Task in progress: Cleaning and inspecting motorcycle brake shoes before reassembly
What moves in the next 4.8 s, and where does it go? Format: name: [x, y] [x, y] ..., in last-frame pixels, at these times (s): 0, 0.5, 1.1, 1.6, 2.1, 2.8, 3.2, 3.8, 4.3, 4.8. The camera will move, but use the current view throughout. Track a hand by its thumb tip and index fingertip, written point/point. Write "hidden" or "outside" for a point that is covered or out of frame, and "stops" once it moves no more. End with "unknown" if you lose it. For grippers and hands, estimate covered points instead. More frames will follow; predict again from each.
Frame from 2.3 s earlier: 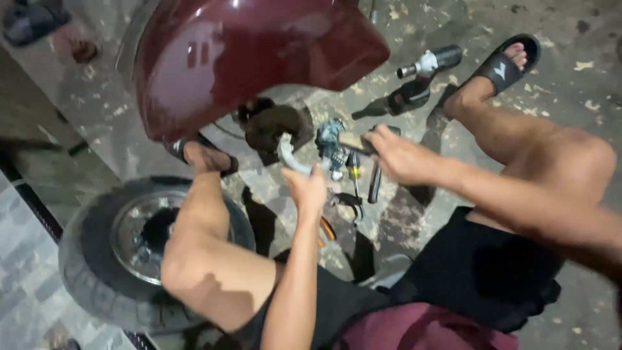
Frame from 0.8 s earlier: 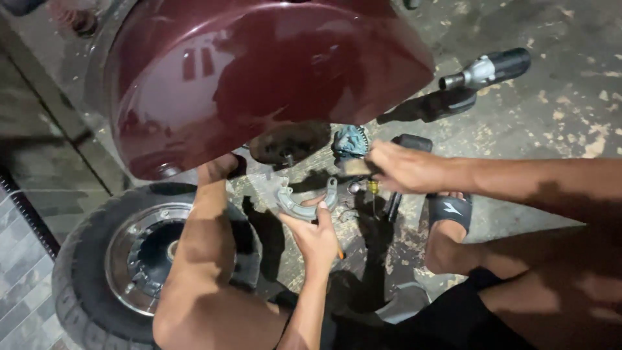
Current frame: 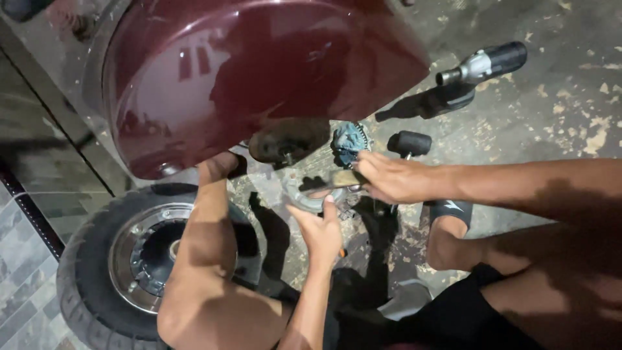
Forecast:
curved silver brake shoe: [311, 204] [314, 208] [314, 203] [350, 237] [352, 231] [343, 232] [339, 231] [327, 216] [316, 207] [332, 206]
wooden hand brush: [348, 178] [356, 167] [365, 164] [380, 174] [379, 174] [352, 188] [344, 175] [341, 168] [337, 175] [334, 175]
left hand: [331, 204]/[293, 199] [334, 202]/[291, 203] [320, 199]/[296, 198] [362, 231]/[322, 227] [355, 225]/[344, 218] [320, 217]/[337, 216] [314, 216]/[329, 213] [319, 218]/[319, 204] [307, 210]/[303, 192] [321, 207]/[306, 194]
right hand: [364, 186]/[367, 174] [371, 180]/[375, 167] [391, 181]/[383, 158] [414, 189]/[397, 161] [403, 192]/[395, 167] [377, 199]/[364, 179] [366, 189]/[352, 167] [361, 181]/[347, 155] [358, 187]/[343, 164] [354, 185]/[339, 166]

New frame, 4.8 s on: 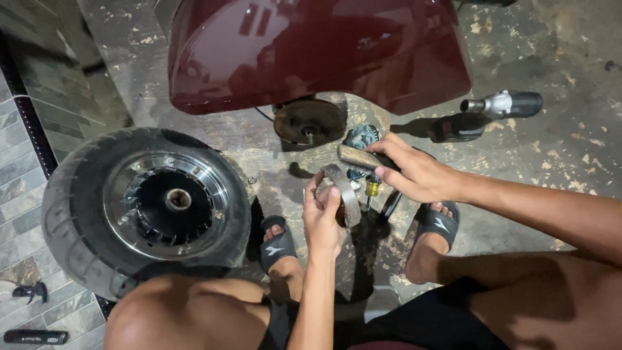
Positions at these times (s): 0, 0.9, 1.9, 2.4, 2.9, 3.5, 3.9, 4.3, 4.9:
curved silver brake shoe: [344, 192] [305, 190] [319, 189] [319, 176] [326, 183] [326, 183] stops
wooden hand brush: [363, 158] [385, 151] [356, 156] [354, 171] [348, 172] [354, 172] [343, 181] [347, 176] [349, 175]
left hand: [335, 189]/[319, 174] [302, 183]/[283, 176] [323, 186]/[300, 174] [329, 185]/[312, 173] [337, 187]/[321, 174] [331, 188]/[317, 179] stops
right hand: [381, 172]/[369, 151] [398, 163]/[394, 142] [370, 176]/[364, 151] [363, 182]/[350, 161] [362, 180]/[341, 158] [374, 177]/[345, 158] [374, 183]/[340, 160] [373, 178]/[341, 159] [370, 184]/[344, 161]

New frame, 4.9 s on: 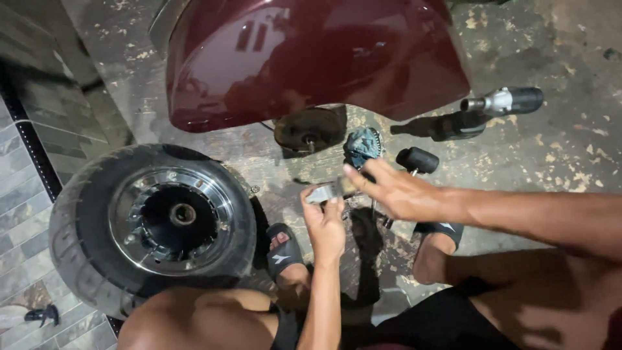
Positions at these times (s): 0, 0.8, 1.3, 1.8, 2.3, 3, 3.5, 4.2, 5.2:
wooden hand brush: [353, 184] [350, 181] [349, 189] [353, 178] [353, 186] [347, 200] [349, 191] [362, 184] [355, 186]

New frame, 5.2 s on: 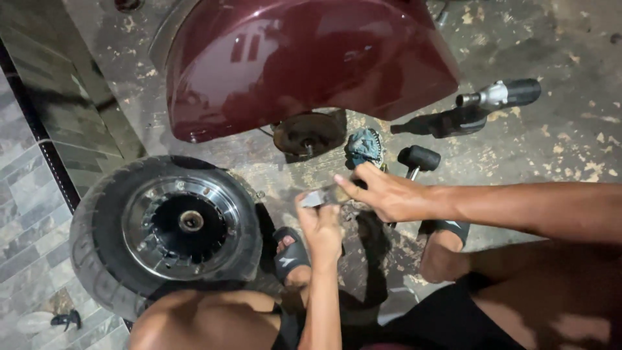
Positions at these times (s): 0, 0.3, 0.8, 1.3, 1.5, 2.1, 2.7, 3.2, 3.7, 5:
curved silver brake shoe: [319, 197] [315, 200] [318, 199] [318, 196] [316, 194] [317, 196] [327, 202] [326, 206] [327, 206] [334, 195]
wooden hand brush: [347, 191] [350, 192] [349, 192] [344, 191] [340, 193] [345, 192] [368, 156] [358, 164] [357, 165] [352, 173]
left hand: [330, 203]/[316, 192] [320, 200]/[303, 191] [326, 204]/[308, 194] [331, 202]/[312, 190] [327, 203]/[310, 189] [331, 202]/[319, 194] [316, 201]/[302, 174] [317, 198]/[302, 175] [324, 199]/[306, 177] [329, 200]/[314, 179]
right hand: [365, 194]/[339, 177] [368, 198]/[342, 180] [368, 196]/[342, 178] [366, 196]/[338, 175] [365, 200]/[340, 180] [367, 196]/[339, 177] [382, 173]/[366, 139] [370, 183]/[353, 148] [370, 181]/[353, 147] [367, 188]/[351, 161]

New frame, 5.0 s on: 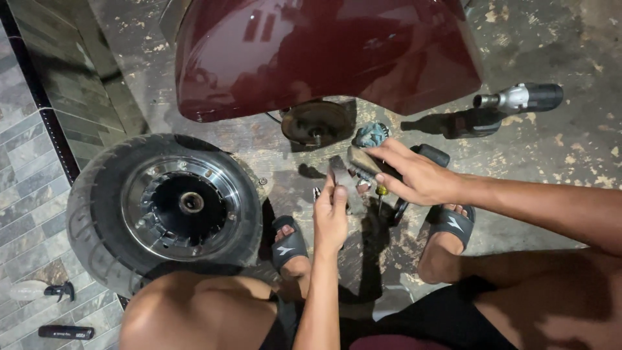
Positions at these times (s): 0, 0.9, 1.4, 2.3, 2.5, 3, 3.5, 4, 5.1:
curved silver brake shoe: [345, 185] [339, 194] [339, 202] [353, 198] [353, 199] [349, 190] stops
wooden hand brush: [366, 162] [355, 166] [354, 179] [364, 167] [372, 163] [372, 168] [368, 171] [366, 171] [370, 166]
left hand: [340, 188]/[326, 167] [331, 193]/[334, 179] [332, 200]/[338, 189] [341, 204]/[348, 188] [336, 206]/[349, 186] [350, 196]/[350, 194] [326, 188]/[340, 199] [332, 188]/[341, 202] [326, 189]/[343, 200]
right hand: [382, 178]/[367, 150] [381, 180]/[356, 159] [381, 193]/[355, 173] [386, 177]/[363, 152] [389, 172]/[371, 151] [387, 174]/[359, 159] [380, 178]/[355, 159] [377, 181]/[353, 163] [383, 174]/[357, 156]

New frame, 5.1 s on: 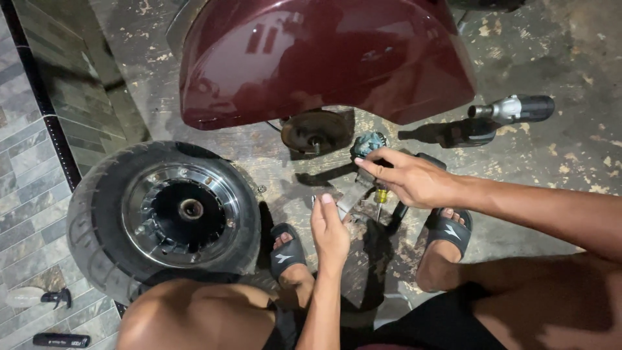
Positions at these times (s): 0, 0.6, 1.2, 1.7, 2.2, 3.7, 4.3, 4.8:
wooden hand brush: [370, 173] [368, 177] [371, 170] [368, 180] [368, 188] [371, 175] [369, 179] [361, 194]
left hand: [326, 195]/[343, 207] [321, 198]/[336, 211] [317, 200]/[333, 208] [310, 203]/[327, 218] [318, 203]/[332, 219] [315, 201]/[333, 211] stops
right hand: [383, 181]/[358, 163] [383, 185]/[358, 166] [385, 186]/[357, 163] [389, 187]/[360, 170] [392, 190]/[360, 178] [386, 182]/[362, 165] [369, 186]/[362, 174] [381, 196]/[349, 182]

